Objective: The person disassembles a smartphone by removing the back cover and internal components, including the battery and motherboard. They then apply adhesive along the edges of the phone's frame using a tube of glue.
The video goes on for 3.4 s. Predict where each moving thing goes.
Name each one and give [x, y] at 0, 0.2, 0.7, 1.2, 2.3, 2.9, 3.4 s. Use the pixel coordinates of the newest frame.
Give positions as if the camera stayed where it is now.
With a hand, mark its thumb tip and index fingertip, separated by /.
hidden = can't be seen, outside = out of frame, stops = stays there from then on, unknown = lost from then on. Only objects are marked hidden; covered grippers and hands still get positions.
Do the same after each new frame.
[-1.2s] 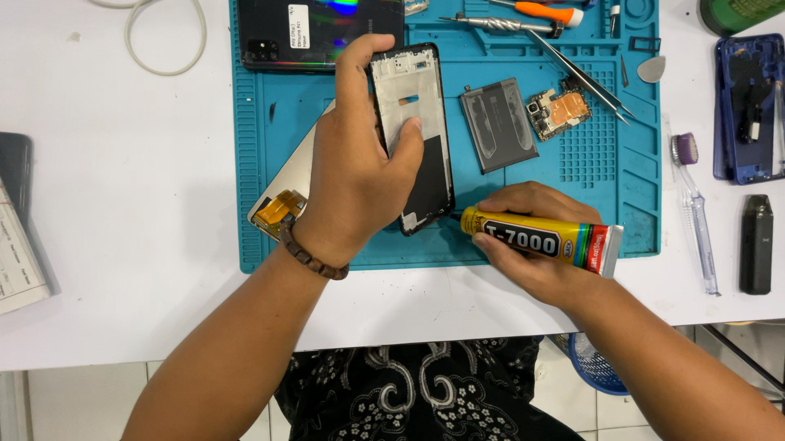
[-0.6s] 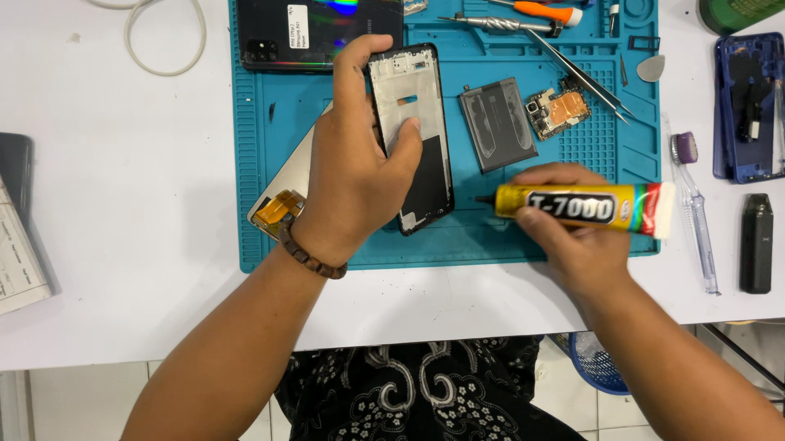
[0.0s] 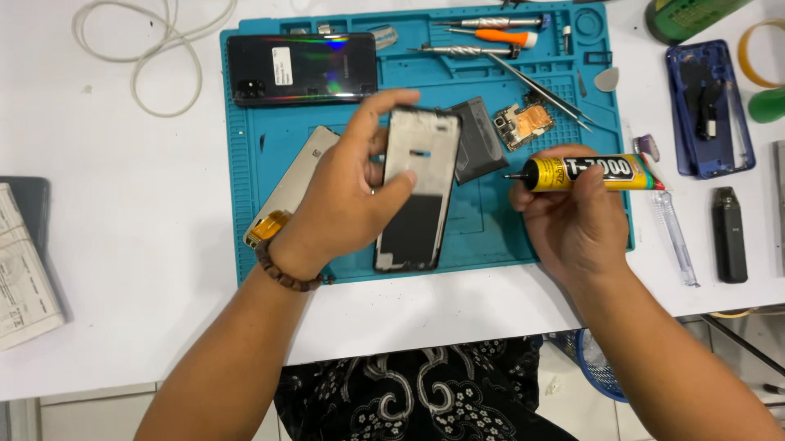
black and silver phone frame: [417, 187] [423, 245] [405, 261] stops
yellow T-7000 glue tube: [589, 173] [605, 171] [573, 193] [564, 201] [560, 186] [558, 187] [579, 180]
left hand: [412, 173]/[416, 100] [433, 226]/[465, 172] [446, 219]/[444, 172] [468, 213]/[460, 218] [241, 175]/[254, 151] [246, 170]/[233, 164] [242, 170]/[234, 158]
right hand: [593, 171]/[545, 159] [614, 169]/[554, 157] [550, 211]/[519, 176] [531, 219]/[501, 185] [532, 189]/[512, 165] [525, 193]/[505, 168] [545, 184]/[529, 143]

